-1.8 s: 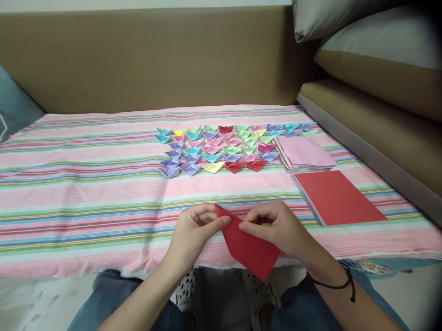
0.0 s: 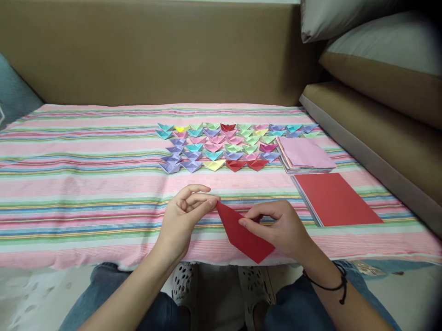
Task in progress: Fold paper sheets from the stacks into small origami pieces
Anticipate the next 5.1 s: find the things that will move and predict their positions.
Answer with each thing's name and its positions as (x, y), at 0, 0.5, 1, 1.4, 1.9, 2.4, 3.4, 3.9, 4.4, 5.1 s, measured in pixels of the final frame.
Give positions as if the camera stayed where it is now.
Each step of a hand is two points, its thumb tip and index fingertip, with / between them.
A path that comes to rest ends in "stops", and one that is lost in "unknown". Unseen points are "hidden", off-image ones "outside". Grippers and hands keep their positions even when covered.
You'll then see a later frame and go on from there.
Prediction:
folded red paper sheet: (245, 234) (243, 229) (242, 224) (245, 237) (244, 237) (239, 233) (217, 207) (226, 205) stops
left hand: (217, 198)/(208, 189) (219, 202)/(215, 199) (218, 201)/(217, 201) (232, 215)/(223, 200) (218, 203)/(209, 193) (213, 199)/(208, 186) (223, 245)/(235, 255) (235, 247)/(242, 230) (242, 257)/(243, 225) (244, 254)/(242, 225)
right hand: (242, 219)/(244, 231) (243, 217)/(243, 228) (245, 216)/(244, 224) (242, 219)/(243, 229) (239, 220)/(241, 229) (238, 222)/(239, 230) (233, 213)/(233, 218) (234, 212)/(236, 212) (242, 205)/(233, 206) (241, 206)/(233, 207)

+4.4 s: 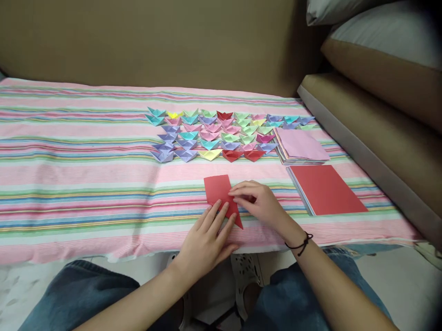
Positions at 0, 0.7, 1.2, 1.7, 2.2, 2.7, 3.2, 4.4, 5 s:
left hand: (237, 245)/(238, 215) (239, 243)/(237, 214) (238, 244)/(238, 214) (236, 248)/(241, 217) (233, 273)/(249, 226) (231, 269)/(243, 223) (230, 277)/(243, 225) (217, 229)/(216, 207) (218, 203)/(214, 204)
right hand: (238, 195)/(229, 196) (237, 196)/(229, 197) (234, 195)/(228, 196) (233, 198)/(228, 197) (233, 198)/(228, 197) (236, 198)/(231, 200) (241, 219)/(230, 203) (237, 226)/(230, 203) (236, 226)/(233, 201)

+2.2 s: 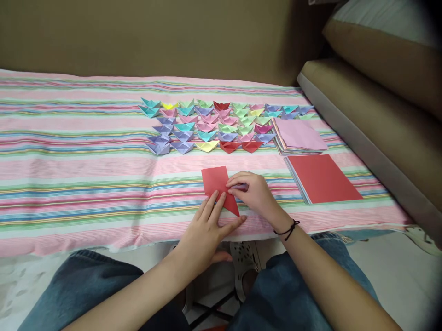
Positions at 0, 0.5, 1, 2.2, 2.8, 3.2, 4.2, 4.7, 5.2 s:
folded red paper sheet: (219, 188) (218, 186) (218, 188) (219, 188) (220, 187) (222, 183) (210, 158) (203, 153) (179, 147)
left hand: (231, 260)/(246, 215) (229, 256)/(239, 213) (227, 264)/(240, 214) (215, 220)/(213, 199) (214, 194)/(210, 196) (220, 186)/(203, 178) (224, 180)/(198, 157) (221, 176)/(192, 158) (196, 165)/(172, 152)
right hand: (230, 189)/(225, 188) (233, 189)/(228, 191) (238, 209)/(227, 194) (234, 216)/(227, 194) (233, 216)/(229, 192) (232, 202)/(234, 178) (221, 186)/(225, 176) (224, 182)/(236, 165) (246, 170)/(250, 166)

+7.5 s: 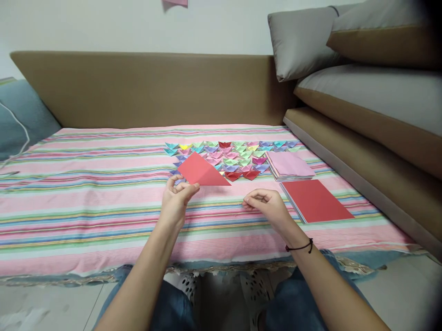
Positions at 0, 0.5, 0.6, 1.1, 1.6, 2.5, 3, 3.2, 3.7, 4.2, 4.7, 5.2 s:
folded red paper sheet: (201, 172) (229, 187) (230, 189) (226, 230) (227, 233) (232, 232) (237, 226) (236, 225) (234, 221) stops
left hand: (201, 185)/(184, 179) (225, 204)/(221, 191) (224, 202)/(223, 198) (219, 225)/(224, 223) (217, 234)/(225, 223) (221, 232)/(231, 231) (230, 254)/(234, 226) (231, 247)/(229, 232) (230, 233)/(232, 232) (225, 244)/(239, 229) (233, 237)/(236, 224) (231, 235)/(237, 222)
right hand: (244, 197)/(246, 201) (241, 198)/(241, 189) (242, 199)/(242, 196) (244, 221)/(237, 225) (243, 231)/(235, 231) (244, 243)/(230, 238) (258, 232)/(247, 228) (256, 231)/(248, 230) (242, 217)/(249, 221) (241, 215)/(248, 218) stops

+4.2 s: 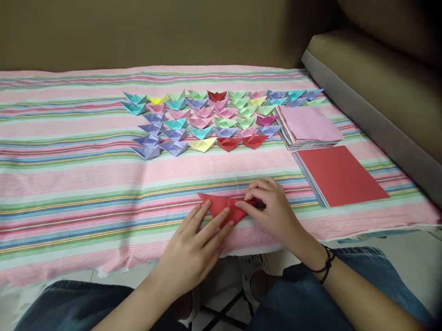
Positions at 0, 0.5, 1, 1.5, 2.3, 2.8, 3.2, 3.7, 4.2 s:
left hand: (216, 241)/(235, 222) (228, 235)/(231, 215) (224, 229)/(232, 211) (227, 228)/(233, 209) (228, 226)/(232, 207) (226, 227)/(238, 208) (229, 226)/(235, 205) (229, 226)/(236, 205) (229, 246)/(242, 218)
right hand: (237, 200)/(247, 205) (237, 199)/(248, 205) (239, 198)/(248, 207) (237, 203)/(245, 200) (255, 196)/(259, 186) (252, 224)/(238, 224) (255, 221)/(246, 216) (270, 205)/(264, 204) (249, 220)/(238, 216)

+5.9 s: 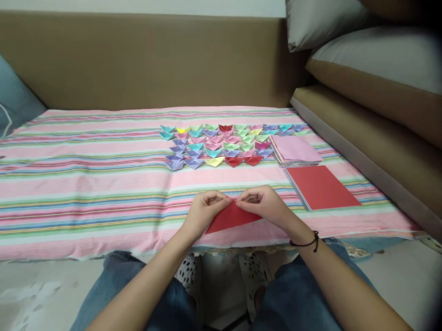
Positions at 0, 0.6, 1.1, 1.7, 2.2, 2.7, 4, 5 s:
folded red paper sheet: (232, 217) (230, 221) (220, 210) (208, 199) (227, 218) (206, 196) (233, 185) (226, 184)
left hand: (236, 200)/(232, 205) (236, 203)/(231, 206) (221, 193)/(218, 196) (207, 182)/(203, 184) (231, 201)/(228, 203) (208, 181)/(203, 183) (230, 193)/(215, 183) (235, 197)/(224, 178)
right hand: (235, 204)/(235, 206) (231, 206)/(231, 209) (234, 203)/(235, 207) (249, 187)/(248, 189) (229, 201)/(229, 206) (244, 190)/(246, 196) (232, 186)/(233, 181) (229, 182)/(225, 183)

